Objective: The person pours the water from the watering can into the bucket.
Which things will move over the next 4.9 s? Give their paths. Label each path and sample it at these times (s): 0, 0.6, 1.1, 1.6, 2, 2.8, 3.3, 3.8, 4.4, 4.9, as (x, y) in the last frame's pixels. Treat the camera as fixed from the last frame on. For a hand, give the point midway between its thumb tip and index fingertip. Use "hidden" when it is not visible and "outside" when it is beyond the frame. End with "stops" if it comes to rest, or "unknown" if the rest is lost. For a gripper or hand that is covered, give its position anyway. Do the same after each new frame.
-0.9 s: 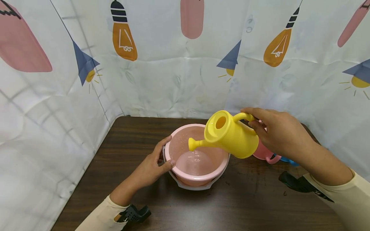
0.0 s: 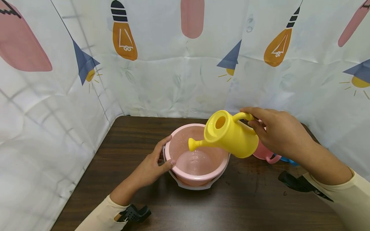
yellow watering can: (233, 135) (233, 135) (232, 135) (231, 136) (230, 136) (229, 136) (228, 136) (226, 136) (224, 136) (223, 137)
right hand: (241, 119) (240, 117) (240, 117) (238, 117) (237, 118) (234, 118) (231, 117) (229, 117) (225, 118) (223, 120)

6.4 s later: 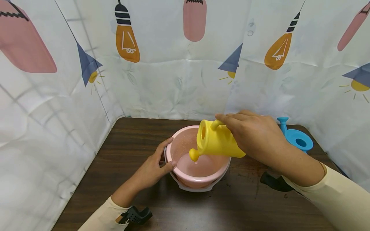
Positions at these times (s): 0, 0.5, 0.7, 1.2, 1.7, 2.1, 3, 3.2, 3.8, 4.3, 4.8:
yellow watering can: (220, 139) (221, 139) (223, 139) (228, 138) (236, 138) (240, 139) (246, 141) (247, 141) (247, 139) (246, 141) (246, 143)
right hand: (219, 123) (220, 123) (223, 122) (233, 121) (247, 126) (254, 129) (268, 144) (269, 146) (261, 150) (255, 154) (253, 157)

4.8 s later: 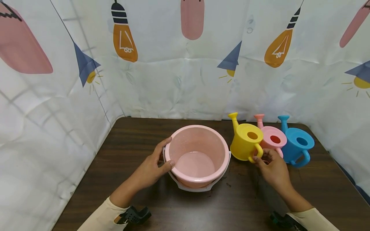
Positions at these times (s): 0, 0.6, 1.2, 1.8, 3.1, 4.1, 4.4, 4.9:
pink watering can: (272, 142) (272, 142) (272, 142) (272, 142) (270, 143) (279, 134) (284, 129) (286, 124)
right hand: (253, 156) (251, 159) (256, 159) (278, 159) (274, 159) (288, 149) (296, 145) (302, 141)

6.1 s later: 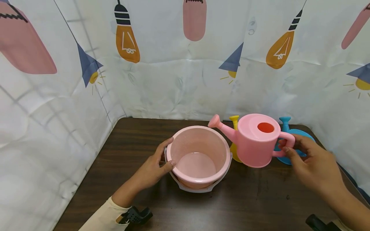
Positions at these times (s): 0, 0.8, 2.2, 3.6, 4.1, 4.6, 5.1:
pink watering can: (257, 141) (247, 145) (242, 142) (238, 140) stops
right hand: (279, 144) (271, 142) (258, 134) (249, 130) stops

